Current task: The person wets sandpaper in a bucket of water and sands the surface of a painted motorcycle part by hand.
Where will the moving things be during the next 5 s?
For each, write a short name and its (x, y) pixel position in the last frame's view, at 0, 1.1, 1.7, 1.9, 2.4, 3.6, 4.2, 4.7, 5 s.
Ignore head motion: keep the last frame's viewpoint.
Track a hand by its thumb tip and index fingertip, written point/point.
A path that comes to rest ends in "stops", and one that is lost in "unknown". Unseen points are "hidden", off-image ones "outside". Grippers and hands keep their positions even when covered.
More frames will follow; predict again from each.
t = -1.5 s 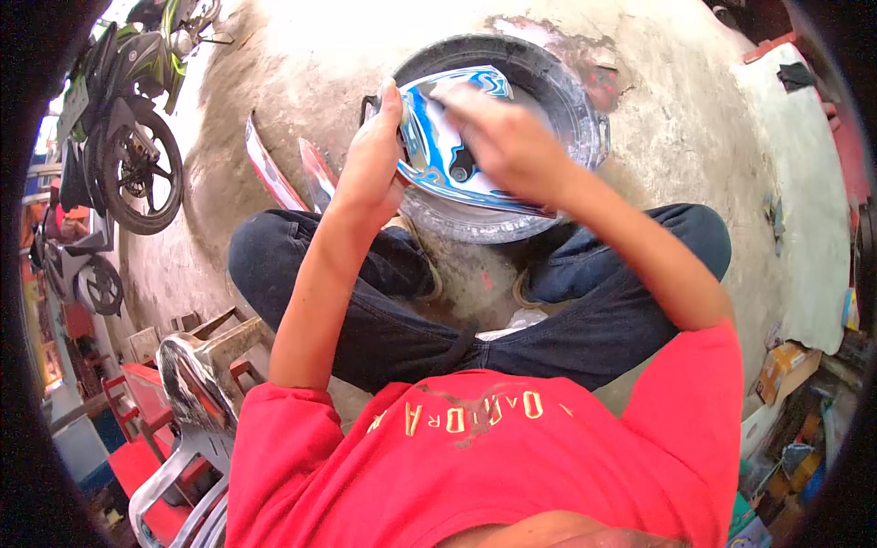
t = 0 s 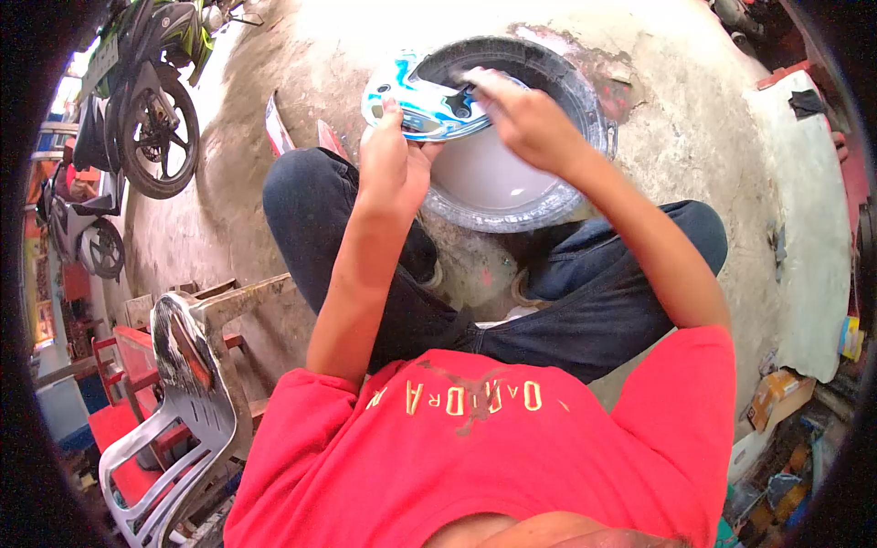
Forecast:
blue and white painted motorcycle part: (433, 110) (431, 144) (419, 135) (435, 142) (424, 141) stops
dark piece of sandpaper: (470, 78) (449, 125) (432, 146) (489, 96) (442, 140) (453, 127) (514, 83) (479, 124) (486, 119)
left hand: (387, 97)/(406, 87) (395, 142)/(406, 129) (391, 141)/(404, 127) (393, 141)/(407, 127) (397, 143)/(411, 129) (384, 145)/(389, 129) (386, 142)/(395, 127) stops
right hand: (480, 102)/(470, 75) (474, 142)/(451, 123) (460, 180)/(437, 150) (495, 125)/(483, 100) (469, 172)/(444, 142) (487, 143)/(472, 117) (510, 85)/(509, 73) (493, 131)/(497, 117) (494, 128)/(496, 112)

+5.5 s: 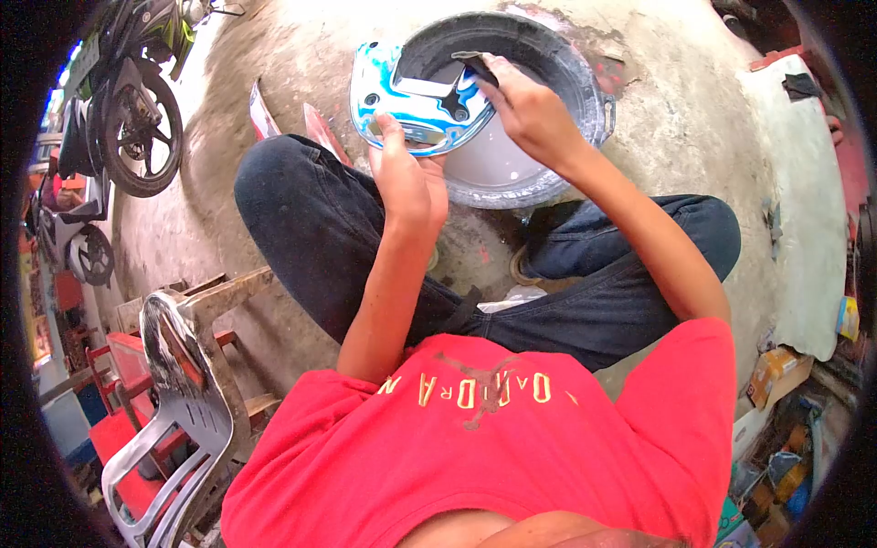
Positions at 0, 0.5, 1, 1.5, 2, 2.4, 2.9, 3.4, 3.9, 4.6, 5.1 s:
blue and white painted motorcycle part: (423, 110) (403, 105) (424, 110) (430, 110) (433, 110) (430, 112) (401, 105) (430, 115) (402, 109) (400, 110) (409, 113)
dark piece of sandpaper: (476, 64) (421, 130) (491, 57) (530, 44) (531, 54) (481, 60) (428, 124) (490, 63) (425, 111) (434, 107) (453, 87)
left hand: (377, 115)/(383, 97) (376, 115)/(383, 96) (384, 113)/(367, 99) (384, 113)/(398, 98) (388, 115)/(401, 99) (386, 114)/(400, 98) (374, 115)/(385, 97) (381, 118)/(389, 100) (369, 118)/(373, 98) (369, 117)/(370, 96) (368, 119)/(377, 97)
right hand: (488, 88)/(485, 60) (454, 143)/(428, 114) (500, 69)/(496, 45) (520, 50)/(528, 39) (529, 42)/(521, 49) (496, 85)/(482, 63) (460, 145)/(429, 112) (492, 79)/(488, 59) (445, 146)/(418, 117) (445, 147)/(420, 112) (460, 116)/(436, 87)

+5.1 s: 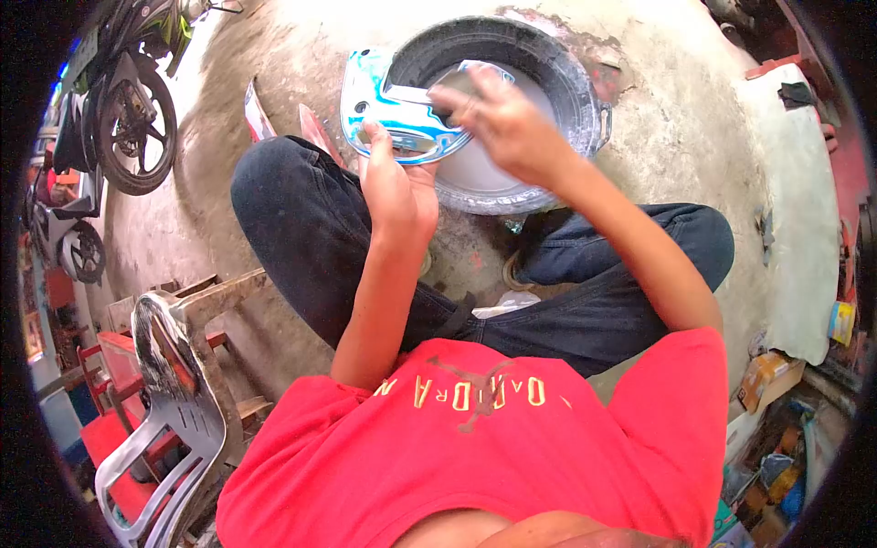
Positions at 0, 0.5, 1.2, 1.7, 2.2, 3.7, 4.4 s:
dark piece of sandpaper: (454, 93) (483, 77) (469, 85) (438, 113) (462, 83) (476, 82) (429, 131)
right hand: (461, 123)/(437, 92) (480, 107)/(459, 76) (462, 121)/(439, 88) (445, 143)/(417, 111) (467, 118)/(454, 75) (471, 99)/(482, 55) (448, 169)/(428, 120)

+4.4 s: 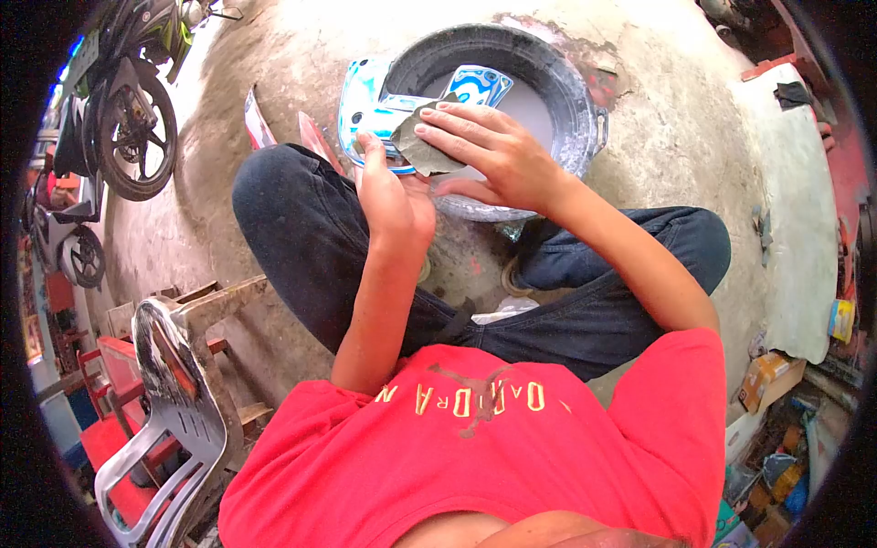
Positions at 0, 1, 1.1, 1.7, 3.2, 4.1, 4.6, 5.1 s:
blue and white painted motorcycle part: (391, 121) (423, 127) (420, 127) (410, 129) (417, 136) (406, 128) (421, 132) (414, 131)
dark piece of sandpaper: (426, 140) (492, 90) (485, 90) (437, 111) (459, 104) (426, 131) (513, 85) (479, 168)
left hand: (361, 132)/(383, 109) (377, 130)/(384, 110) stops
right hand: (445, 177)/(425, 128) (499, 95)/(511, 82) (491, 103)/(503, 93) (449, 146)/(437, 110) (463, 131)/(458, 94) (441, 167)/(429, 127) (524, 61)/(530, 77) (473, 170)/(481, 171)

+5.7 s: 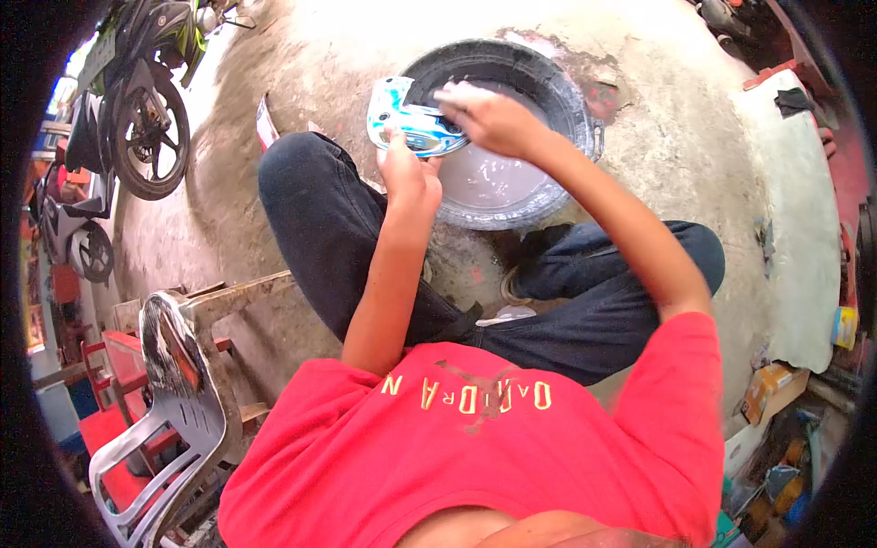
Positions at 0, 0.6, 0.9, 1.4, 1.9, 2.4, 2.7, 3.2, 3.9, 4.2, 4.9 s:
blue and white painted motorcycle part: (421, 126) (409, 126) (393, 127) (416, 129) (396, 123) (408, 121) (416, 122) (394, 118) (394, 119) (391, 120) (401, 114)
dark piece of sandpaper: (447, 99) (449, 87) (421, 108) (461, 91) (416, 120) (459, 73) (467, 72) (402, 133) (409, 124) (399, 136) (410, 131)
left hand: (390, 127)/(394, 115) (375, 126)/(375, 111) (384, 122)/(376, 104) (396, 124)/(396, 109) (386, 123)/(384, 107) (381, 118)/(381, 102) (387, 122)/(386, 105) (380, 127)/(378, 107) (379, 123)/(382, 104) (370, 126)/(374, 107) (390, 127)/(390, 109)
right hand: (449, 117)/(437, 98) (455, 117)/(447, 87) (438, 131)/(425, 99) (466, 114)/(460, 93) (441, 145)/(428, 110) (465, 105)/(459, 75) (470, 100)/(465, 76) (426, 154)/(410, 120) (440, 142)/(419, 106) (428, 164)/(404, 123) (439, 147)/(419, 116)

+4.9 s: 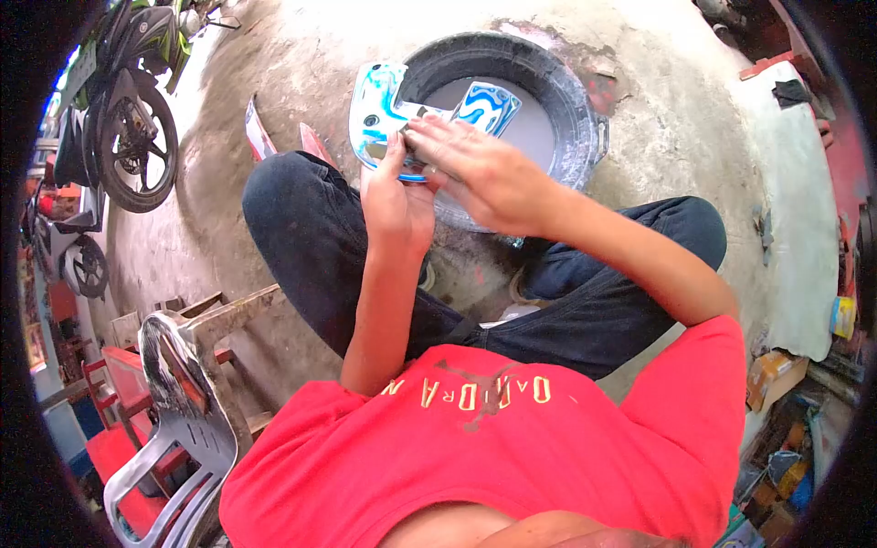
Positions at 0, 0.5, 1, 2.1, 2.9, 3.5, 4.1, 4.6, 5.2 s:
blue and white painted motorcycle part: (406, 121) (417, 132) (395, 130) (398, 130) (392, 128) stops
dark piece of sandpaper: (417, 140) (472, 82) (423, 155) (473, 92) (421, 159) (423, 153) (431, 129) (458, 117) (439, 137)
left hand: (395, 135)/(393, 115) (388, 134)/(390, 113) (370, 136)/(374, 113) (364, 136)/(368, 113) stops
right hand: (449, 157)/(426, 122) (481, 105)/(473, 72) (451, 168)/(426, 132) (485, 112)/(470, 85) (455, 174)/(428, 141) (454, 173)/(427, 140) (464, 162)/(437, 132) (473, 137)/(451, 103) (463, 147)/(447, 116)

